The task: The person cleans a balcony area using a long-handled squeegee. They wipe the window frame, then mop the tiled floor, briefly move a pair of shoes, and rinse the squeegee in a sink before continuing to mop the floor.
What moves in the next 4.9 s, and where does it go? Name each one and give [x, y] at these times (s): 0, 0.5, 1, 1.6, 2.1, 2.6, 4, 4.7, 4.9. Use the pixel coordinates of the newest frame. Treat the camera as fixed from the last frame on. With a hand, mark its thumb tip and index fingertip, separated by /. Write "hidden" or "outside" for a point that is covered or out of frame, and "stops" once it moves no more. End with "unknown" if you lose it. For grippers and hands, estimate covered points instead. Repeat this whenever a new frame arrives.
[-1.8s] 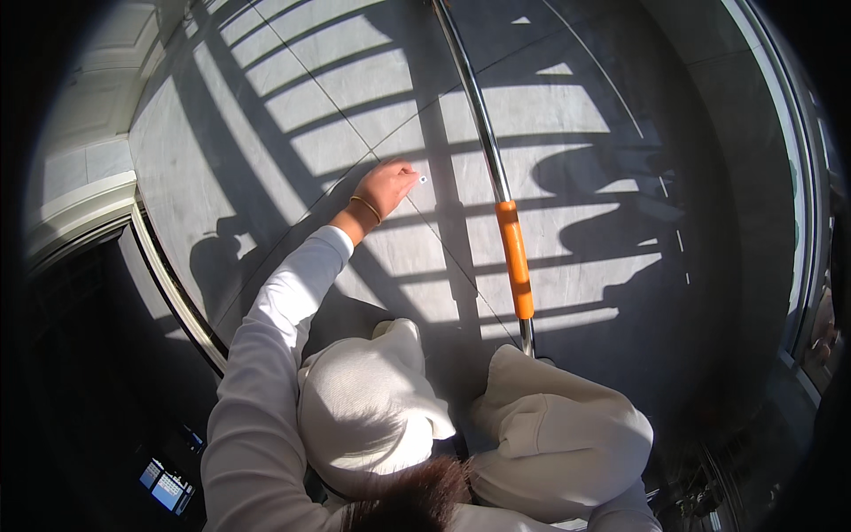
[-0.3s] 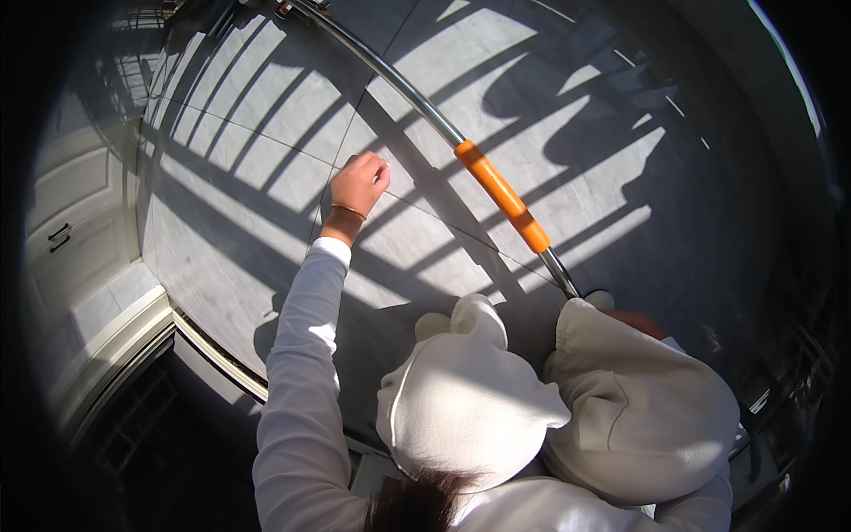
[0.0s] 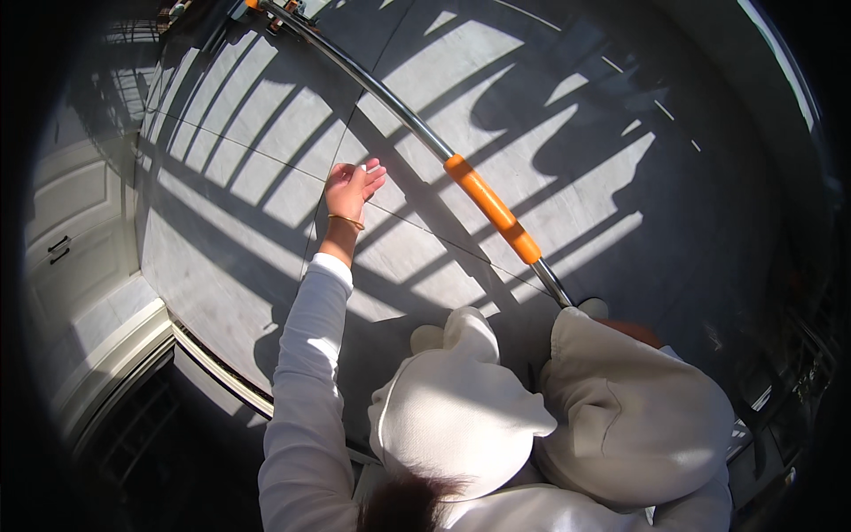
sponge mop with orange grip: [485, 202] [524, 160] hidden outside [748, 484] hidden outside [708, 526] outside
tiny white scrap: [363, 168] [394, 220] hidden hidden hidden hidden hidden hidden hidden
left hand: [363, 166]/[360, 165] [400, 230]/[391, 192] outside outside unknown
right hand: [583, 364]/[579, 357] [673, 394]/[672, 359] unknown

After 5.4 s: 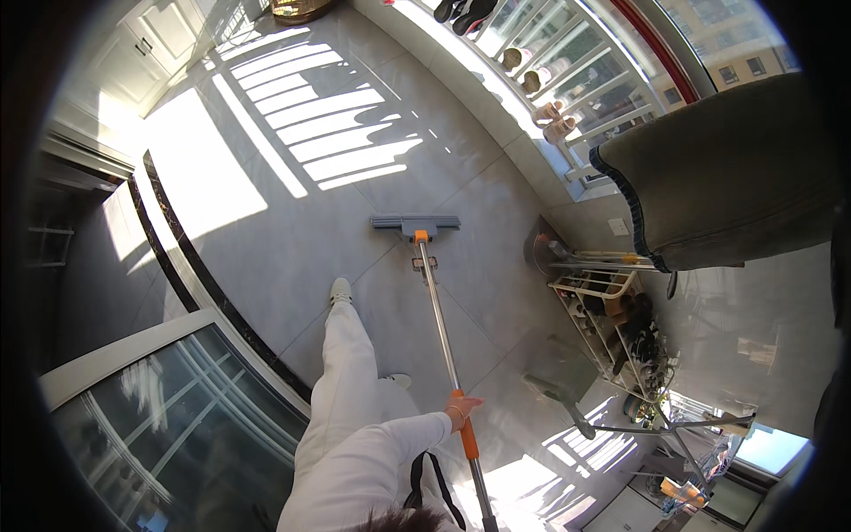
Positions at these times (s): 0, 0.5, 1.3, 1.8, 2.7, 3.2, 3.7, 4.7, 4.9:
sponge mop with orange grip: [461, 410] [358, 133] [357, 112] [329, 71] stops
pale pink child's sneaker: [548, 113] [548, 113] [548, 113] [548, 113] [410, 48] outside outside outside outside
pale pink child's sneaker: [560, 129] [560, 129] [560, 129] [559, 139] [435, 72] [427, 50] [389, 27] outside [429, 3]
left hand: [482, 397]/[480, 397] [390, 182]/[389, 185] [409, 149]/[401, 152] [511, 110]/[509, 111] [399, 56]/[398, 59] outside/[377, 1] outside [376, 10]/[376, 14] [394, 2]/[395, 4]
right hand: [483, 525]/[492, 521] [381, 245]/[396, 254] [548, 134]/[540, 145] [551, 152]/[546, 154] [446, 101]/[426, 102] [415, 69]/[401, 75] [397, 39]/[390, 48] [412, 12]/[408, 17] [423, 11]/[419, 16]

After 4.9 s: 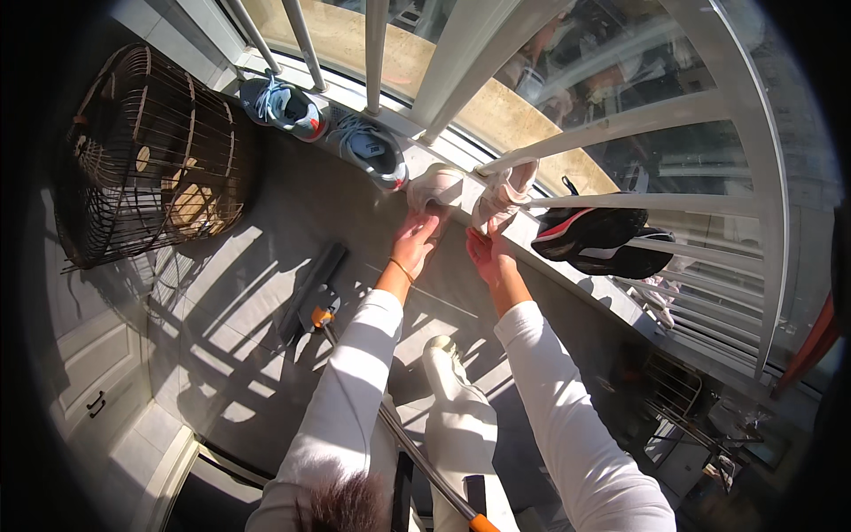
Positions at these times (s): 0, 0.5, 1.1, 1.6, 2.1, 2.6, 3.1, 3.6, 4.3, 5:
sponge mop with orange grip: [476, 521] [476, 521] [476, 521] [476, 521] [476, 521] [476, 521] [476, 521] [476, 521] [485, 496] outside
pale pink child's sneaker: [435, 189] [435, 180] [436, 179] [438, 176] [465, 153] [463, 160] [463, 161] [452, 168] stops
left hand: [432, 230]/[431, 226] [433, 210]/[431, 206] [428, 211]/[427, 206] [434, 214]/[435, 211] [429, 169]/[426, 166] [436, 192]/[438, 189] [446, 189]/[442, 188] [374, 325]/[375, 324] [445, 512]/[448, 505] [570, 531]/[569, 529]
right hand: [495, 221]/[486, 226] [471, 231]/[478, 219] [436, 236]/[455, 220] [426, 209]/[440, 191] [451, 177]/[468, 170] [453, 186]/[484, 166] [457, 280]/[491, 246] [543, 530]/[539, 519] outside outside

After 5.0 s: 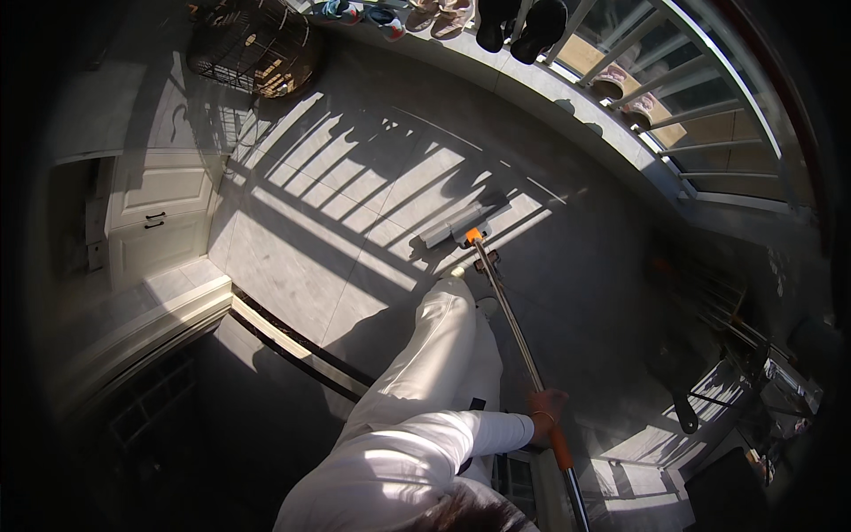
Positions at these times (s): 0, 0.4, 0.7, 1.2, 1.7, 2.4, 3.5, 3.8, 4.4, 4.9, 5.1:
sponge mop with orange grip: [555, 436] [513, 360] [426, 199] [597, 346] [603, 410] [543, 500] [622, 495] [601, 442] [451, 410] [626, 462] [637, 459]
left hand: [561, 392]/[561, 391] [510, 306]/[509, 306] [441, 182]/[441, 181] [614, 325]/[611, 324] [621, 398]/[620, 397] [562, 484]/[561, 483] [630, 489]/[628, 488] [600, 450]/[601, 447] [485, 429]/[483, 429] [646, 479]/[644, 481] [638, 469]/[639, 466]
right hand: outside [551, 464]/[563, 460] [508, 318]/[518, 286] [628, 471]/[641, 449] [578, 517]/[587, 505] outside outside [626, 517]/[630, 514] [526, 484]/[536, 476] [660, 508]/[667, 503] [663, 509]/[670, 503]

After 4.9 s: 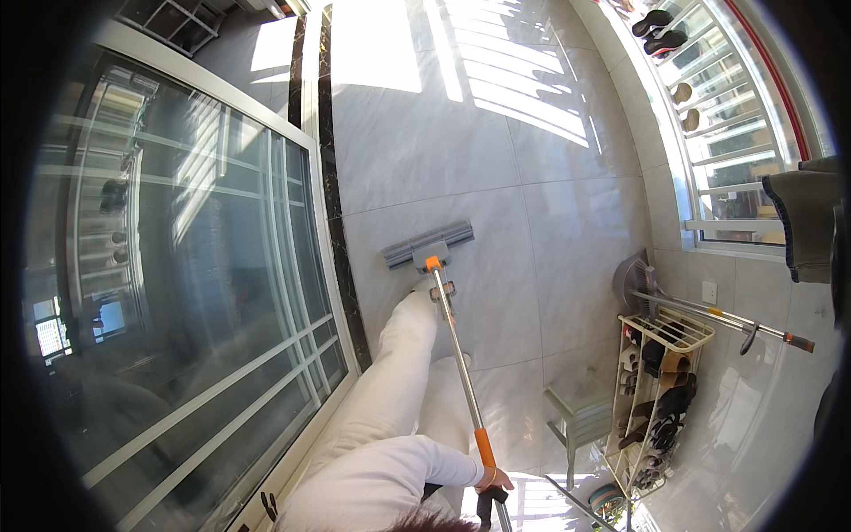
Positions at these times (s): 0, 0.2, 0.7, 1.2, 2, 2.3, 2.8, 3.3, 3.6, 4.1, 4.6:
sponge mop with orange grip: [484, 448] [504, 448] [353, 155] [448, 379] [456, 446] [344, 319] [430, 430] [494, 509] [522, 509] [529, 497] [537, 498]
left hand: [514, 480]/[506, 485] [521, 446]/[517, 448] [349, 317]/[351, 316] [438, 409]/[439, 407] [462, 409]/[459, 409] [395, 333]/[392, 334] [431, 390]/[427, 389] [490, 485]/[488, 488] [522, 498]/[519, 497] [322, 420]/[319, 416] [294, 416]/[294, 408]
right hand: outside outside [392, 271]/[401, 259] [491, 492]/[500, 480] outside/[490, 530] [391, 422]/[398, 416] [471, 531]/[481, 521] outside outside outside outside

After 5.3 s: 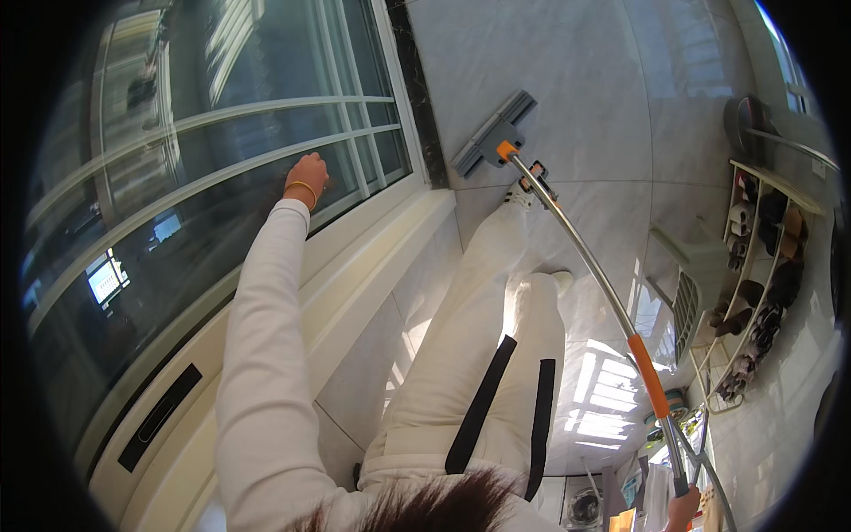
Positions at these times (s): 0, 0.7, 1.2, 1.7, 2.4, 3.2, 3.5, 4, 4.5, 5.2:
sponge mop with orange grip: [645, 368] [644, 370] [644, 371] [640, 371] [604, 375] [571, 393] [576, 394] [569, 75] [553, 320] [567, 292]
left hand: [321, 177]/[320, 176] [324, 185]/[328, 184] [330, 177]/[333, 174] [363, 141]/[372, 138] [549, 280]/[545, 270] [549, 362]/[549, 360] [574, 357]/[572, 352] [477, 137]/[473, 126] [539, 332]/[541, 329] [579, 280]/[573, 281]
right hand: [682, 493]/[692, 487] [679, 497]/[688, 489] [679, 498]/[685, 492] [673, 498]/[680, 491] [624, 500]/[631, 499] [582, 520]/[586, 516] [583, 506]/[590, 504] [540, 282]/[555, 286] [550, 430]/[552, 436] [558, 429]/[557, 429]

